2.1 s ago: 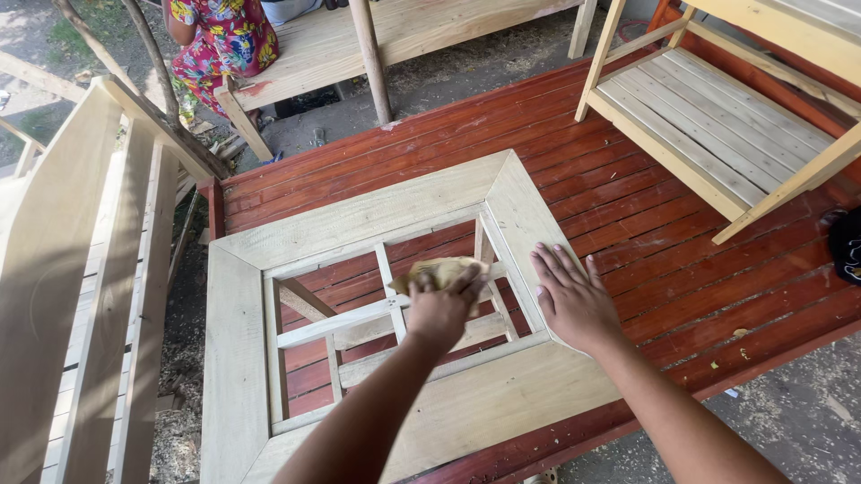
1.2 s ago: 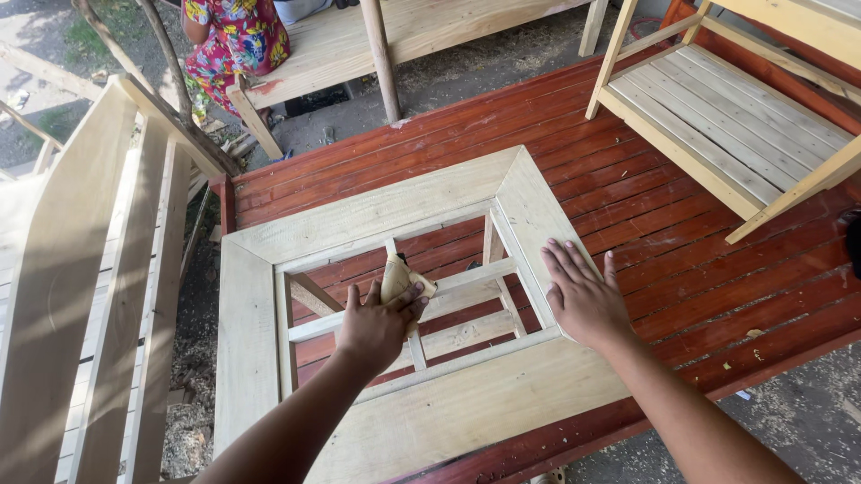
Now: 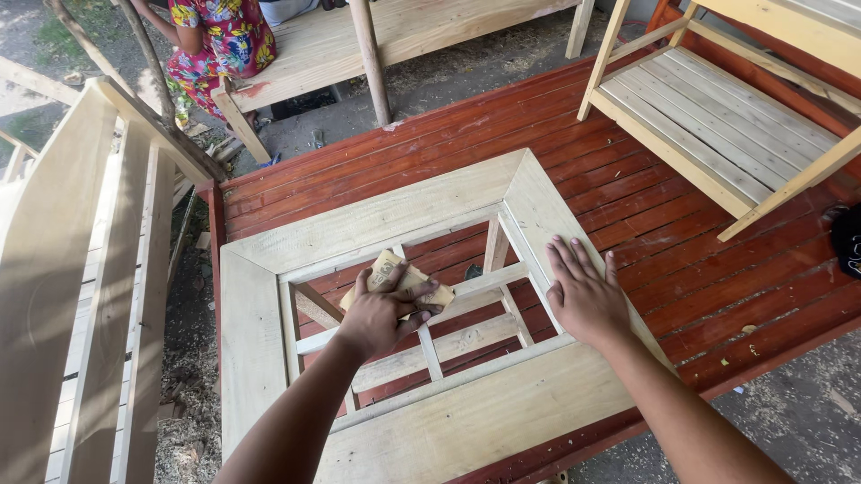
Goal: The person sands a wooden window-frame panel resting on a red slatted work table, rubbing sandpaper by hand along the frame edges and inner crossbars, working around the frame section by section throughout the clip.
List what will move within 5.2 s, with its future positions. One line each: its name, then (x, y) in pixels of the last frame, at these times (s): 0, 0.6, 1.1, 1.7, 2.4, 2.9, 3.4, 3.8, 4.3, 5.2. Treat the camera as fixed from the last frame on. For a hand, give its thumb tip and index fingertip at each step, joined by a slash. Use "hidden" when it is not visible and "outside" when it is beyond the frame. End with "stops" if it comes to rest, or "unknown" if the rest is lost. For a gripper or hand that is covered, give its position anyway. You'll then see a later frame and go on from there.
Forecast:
folded tan sandpaper sheet: (396, 282) (415, 278) (455, 289) (474, 292) (508, 272) (396, 289) (389, 284) (438, 269) (454, 265) (433, 272)
left hand: (425, 317)/(429, 310) (449, 314)/(454, 301) (452, 327)/(463, 312) (476, 315)/(486, 303) (514, 294)/(524, 282) (398, 325)/(408, 305) (414, 313)/(429, 294) (469, 302)/(485, 274) (493, 300)/(509, 275) (481, 297)/(490, 271)
right hand: (558, 281)/(553, 242) (540, 269)/(536, 232) (537, 273)/(532, 237) (535, 276)/(528, 240) (544, 277)/(536, 238) (541, 272)/(531, 237) (545, 274)/(532, 238) (544, 273)/(532, 238) (541, 272)/(527, 237) (535, 274)/(523, 241)

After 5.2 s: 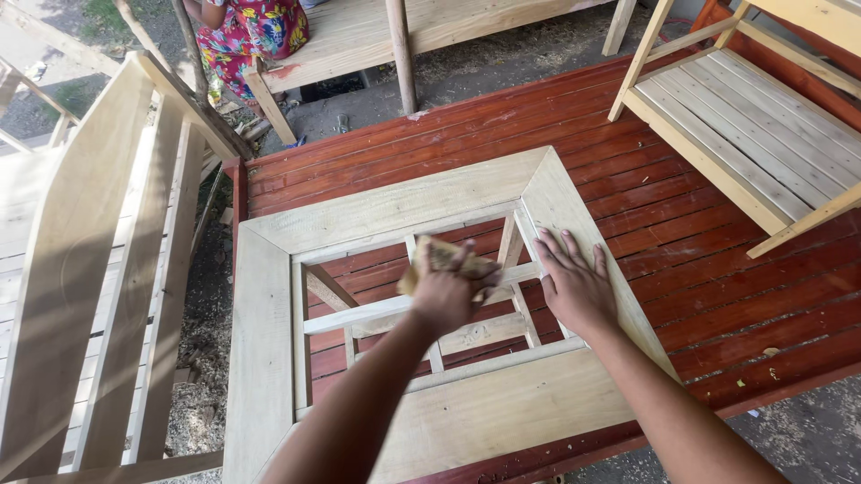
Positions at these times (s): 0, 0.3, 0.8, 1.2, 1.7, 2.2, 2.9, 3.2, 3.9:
folded tan sandpaper sheet: (445, 265) (436, 263) (447, 258) (470, 264) (462, 279) (487, 252) (490, 228) (490, 249) (489, 248)
left hand: (491, 293)/(503, 268) (452, 300)/(465, 283) (472, 298)/(484, 282) (499, 295)/(512, 275) (515, 295)/(515, 277) (523, 270)/(496, 243) (514, 261)/(488, 229) (508, 262)/(490, 242) (507, 264)/(491, 242)
right hand: (549, 275)/(539, 240) (550, 276)/(539, 239) (550, 274)/(546, 235) (554, 273)/(549, 236) (547, 275)/(538, 236) (550, 260)/(548, 226) (525, 262)/(529, 226) stops

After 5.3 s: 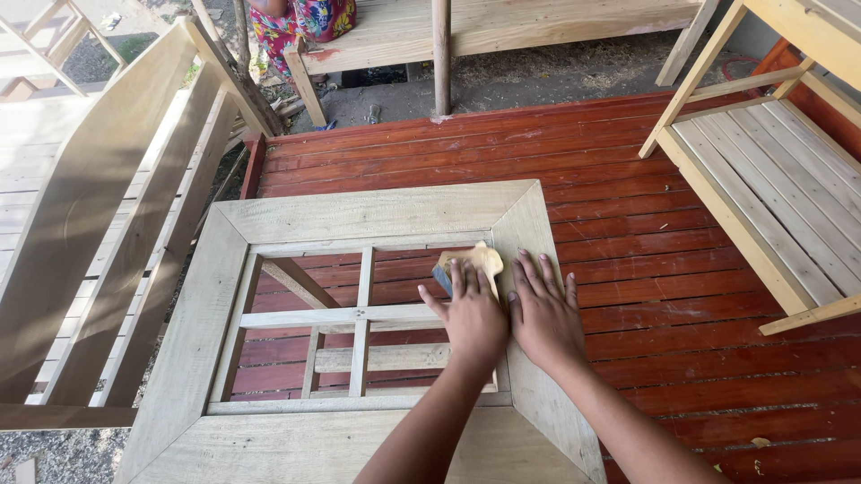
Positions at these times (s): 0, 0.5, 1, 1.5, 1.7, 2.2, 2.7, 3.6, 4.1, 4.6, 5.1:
folded tan sandpaper sheet: (471, 268) (474, 255) (296, 184) (396, 218) (374, 217) (384, 221) (398, 224) (430, 219) (431, 222) (415, 224) (413, 224)
left hand: (490, 296)/(472, 266) (499, 287)/(477, 253) (319, 216)/(293, 187) (427, 260)/(443, 238) (392, 266)/(409, 251) (407, 269)/(418, 260) (415, 272)/(423, 263) (446, 265)/(464, 253) (447, 276)/(470, 260) (434, 274)/(452, 263) (430, 268)/(441, 258)
right hand: (514, 294)/(518, 258) (519, 294)/(519, 258) (518, 292)/(523, 256) (502, 297)/(530, 253) (505, 300)/(533, 255) (510, 291)/(535, 246) (513, 297)/(540, 251) stops

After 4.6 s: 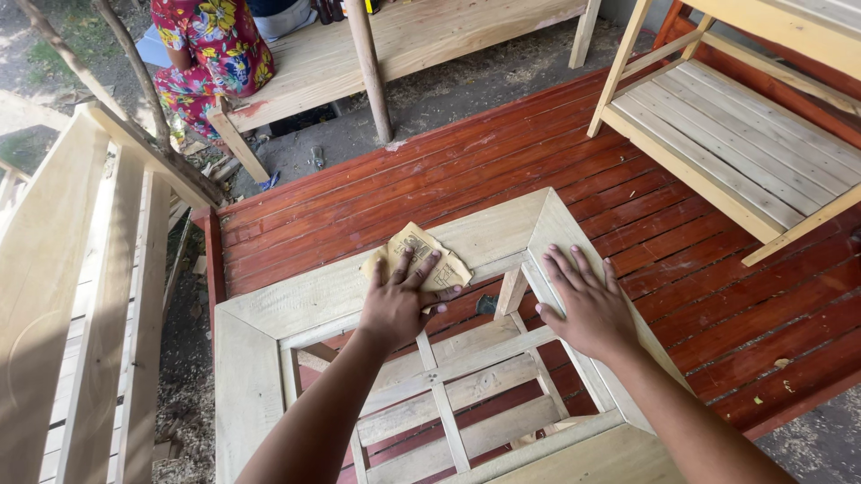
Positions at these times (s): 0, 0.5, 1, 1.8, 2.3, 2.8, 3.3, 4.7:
folded tan sandpaper sheet: (418, 261) (416, 261) (414, 257) (396, 264) (408, 262) (409, 259) (407, 219) (463, 246)
left hand: (455, 306)/(465, 288) (449, 301)/(453, 287) (440, 298)/(444, 281) (420, 306)/(424, 296) (435, 299)/(437, 289) (446, 296)/(440, 286) (417, 250)/(422, 235) (478, 292)/(488, 278)

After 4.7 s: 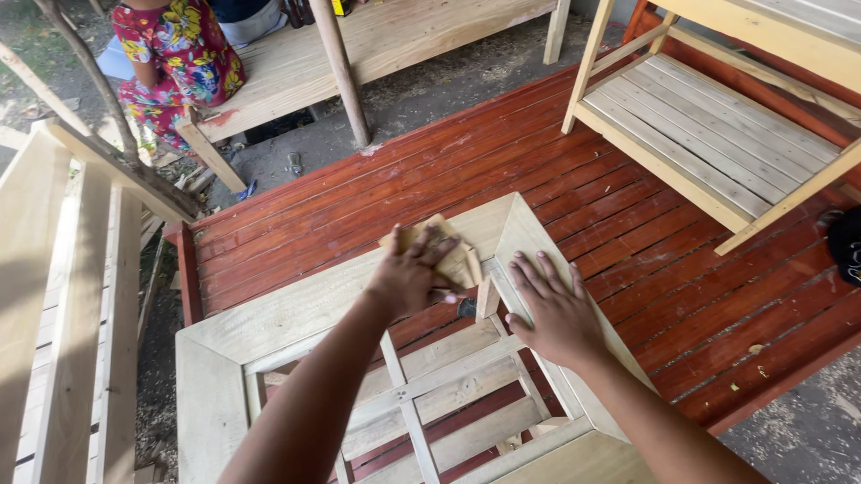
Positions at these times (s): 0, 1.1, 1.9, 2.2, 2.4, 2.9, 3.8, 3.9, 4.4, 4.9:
folded tan sandpaper sheet: (439, 251) (439, 248) (426, 253) (457, 239) (421, 249) (344, 313) (356, 375) (370, 385) (462, 314) (453, 330)
left hand: (456, 298)/(465, 282) (452, 297)/(458, 281) (443, 301)/(454, 287) (479, 277)/(479, 263) (439, 288)/(445, 272) (383, 337)/(391, 316) (420, 390)/(421, 356) (431, 412)/(432, 379) (493, 322)/(478, 312) (496, 321)/(493, 310)
right hand: (510, 315)/(514, 262) (509, 311)/(510, 260) (511, 313)/(510, 262) (514, 310)/(512, 257) (508, 308)/(511, 257) (509, 302)/(514, 257) (532, 315)/(533, 276) (532, 319)/(531, 277) (527, 340)/(526, 289) (539, 329)/(520, 301)

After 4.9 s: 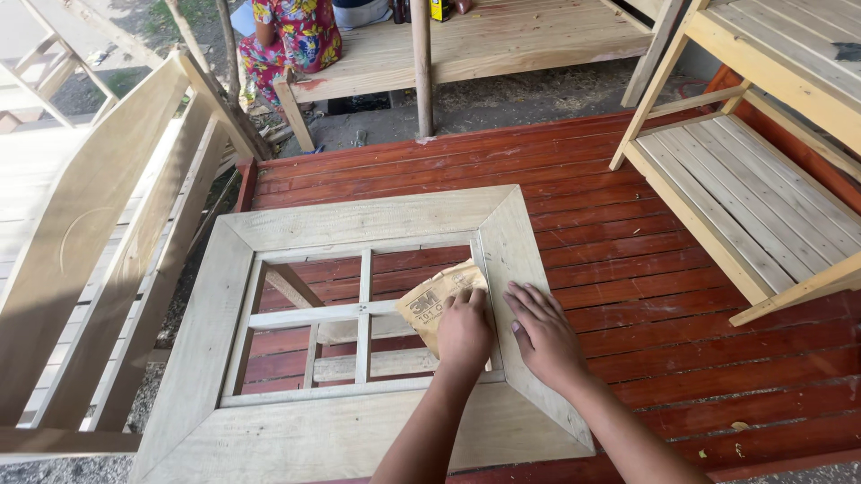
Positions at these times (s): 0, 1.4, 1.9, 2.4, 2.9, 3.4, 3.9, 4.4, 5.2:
folded tan sandpaper sheet: (441, 302) (447, 298) (446, 302) (450, 308) (455, 322) (454, 330) (449, 330) (452, 327) (477, 353)
left hand: (481, 306)/(483, 296) (481, 309)/(490, 302) (478, 303)/(482, 301) (474, 319)/(477, 318) (474, 343)/(486, 341) (480, 356)/(487, 355) (478, 352)/(488, 350) (483, 349)/(490, 345) (528, 330)/(486, 307)
right hand: (517, 322)/(506, 293) (513, 320)/(500, 290) (509, 320)/(497, 293) (506, 319)/(496, 294) (505, 318)/(495, 294) (506, 317)/(494, 292) (505, 316)/(496, 290) (493, 355)/(492, 293) (527, 326)/(522, 293)

